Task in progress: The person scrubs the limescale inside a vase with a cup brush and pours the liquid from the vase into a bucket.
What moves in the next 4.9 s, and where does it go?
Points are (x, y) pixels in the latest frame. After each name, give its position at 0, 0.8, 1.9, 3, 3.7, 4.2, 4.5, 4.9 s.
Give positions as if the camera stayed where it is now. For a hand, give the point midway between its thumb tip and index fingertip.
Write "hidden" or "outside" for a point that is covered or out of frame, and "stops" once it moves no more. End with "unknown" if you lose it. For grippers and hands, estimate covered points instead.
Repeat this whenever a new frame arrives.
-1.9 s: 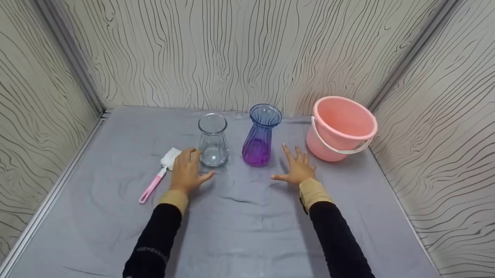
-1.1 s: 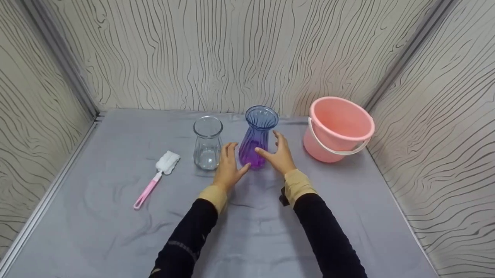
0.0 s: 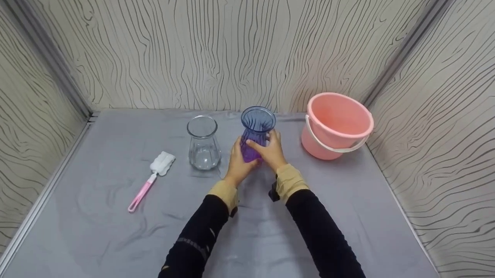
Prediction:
blue and purple glass vase: (255, 137) (255, 140) (260, 155) (258, 173) stops
left hand: (256, 155) (256, 156) (258, 166) (261, 184) (261, 186) (259, 186) (254, 188) (246, 191)
right hand: (262, 140) (260, 145) (264, 158) (264, 171) (259, 176) stops

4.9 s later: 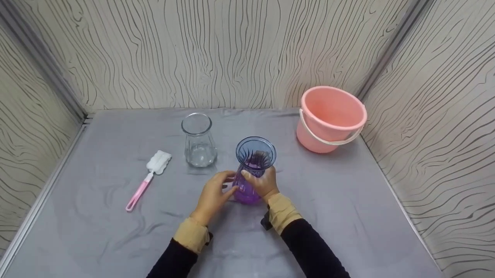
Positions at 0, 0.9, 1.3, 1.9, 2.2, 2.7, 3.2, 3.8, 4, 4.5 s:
sponge cup brush with pink handle: (149, 178) (149, 178) (148, 180) (147, 179) (143, 176) (141, 171) (136, 173) (144, 170) (150, 167) (166, 157)
left hand: (243, 186) (164, 188) (148, 195) (145, 199) (139, 192) (129, 186) (117, 187) (120, 180) (124, 176) (141, 162)

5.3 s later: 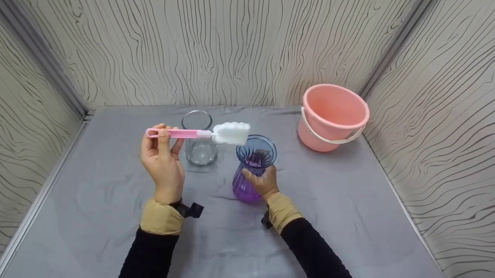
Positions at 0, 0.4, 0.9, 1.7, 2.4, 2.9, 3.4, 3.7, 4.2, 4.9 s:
sponge cup brush with pink handle: (199, 134) (221, 137) (233, 142) (241, 139) (247, 146) (250, 151) (251, 154) (253, 158) (254, 161) (257, 162)
left hand: (171, 135) (201, 133) (223, 138) (236, 133) (250, 139) (256, 145) (259, 150) (263, 153) (264, 159) (265, 162)

